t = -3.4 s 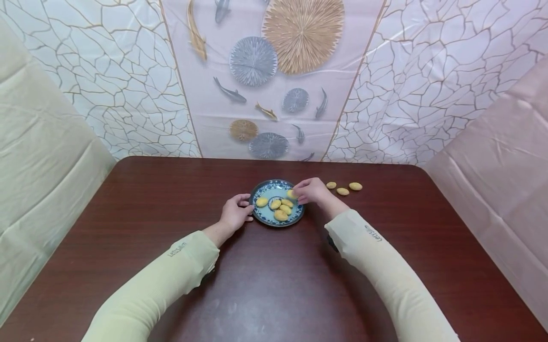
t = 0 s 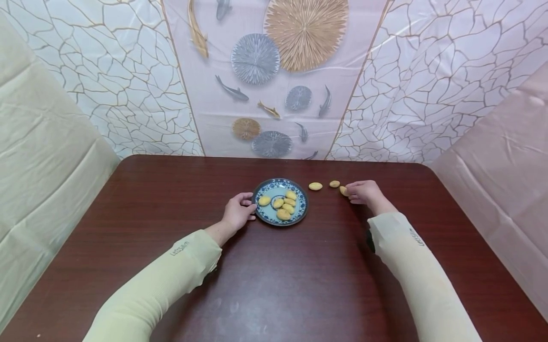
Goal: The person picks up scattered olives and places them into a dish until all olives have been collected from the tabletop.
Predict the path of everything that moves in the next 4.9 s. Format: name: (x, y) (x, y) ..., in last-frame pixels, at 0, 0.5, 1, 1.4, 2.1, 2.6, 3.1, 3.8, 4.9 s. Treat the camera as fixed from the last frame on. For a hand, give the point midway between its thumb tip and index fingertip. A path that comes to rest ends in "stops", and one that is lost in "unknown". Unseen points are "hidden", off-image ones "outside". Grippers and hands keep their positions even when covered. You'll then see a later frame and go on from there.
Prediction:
yellow-green olive: (344, 191) (332, 189) (309, 189) (291, 195) (273, 206) (268, 213) stops
right hand: (350, 189) (339, 186) (317, 187) (299, 192) (280, 203) (274, 212) (281, 199) (327, 173) (361, 181)

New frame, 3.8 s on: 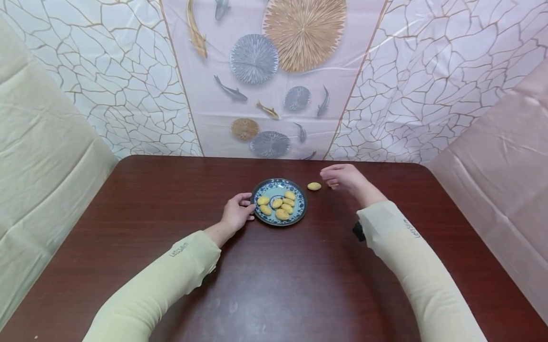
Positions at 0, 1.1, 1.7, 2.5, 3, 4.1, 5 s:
yellow-green olive: (357, 185) (357, 185) (355, 186) (347, 181) (325, 173) (278, 182) (265, 195)
right hand: (325, 173) (359, 180) (359, 184) (353, 179) (331, 171) (285, 180) (271, 192)

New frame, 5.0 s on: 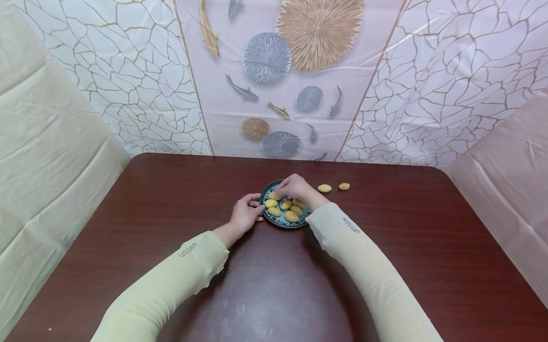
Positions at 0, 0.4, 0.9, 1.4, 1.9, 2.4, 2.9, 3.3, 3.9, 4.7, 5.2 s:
small yellow-brown olive: (344, 186) (344, 186) (344, 186) (344, 186) (344, 186) (342, 186) (341, 187) (341, 188) (338, 183) (311, 179) (295, 182)
right hand: (281, 193) (285, 187) (311, 172) (338, 171) (349, 180) (348, 185) (347, 186) (348, 186) (347, 181) (319, 178) (304, 181)

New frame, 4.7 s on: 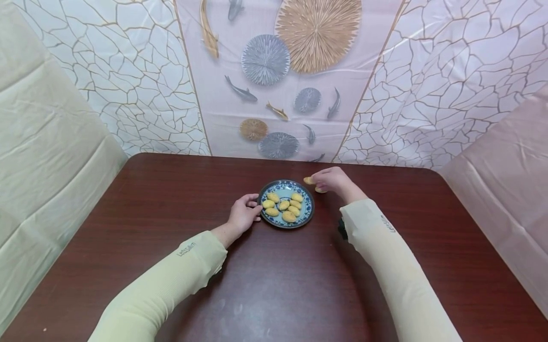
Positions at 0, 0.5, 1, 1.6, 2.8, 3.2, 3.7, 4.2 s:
small yellow-brown olive: (308, 180) (293, 183) (285, 186) (280, 190) stops
right hand: (316, 179) (301, 181) (292, 186) (287, 189) (319, 179) (326, 187) stops

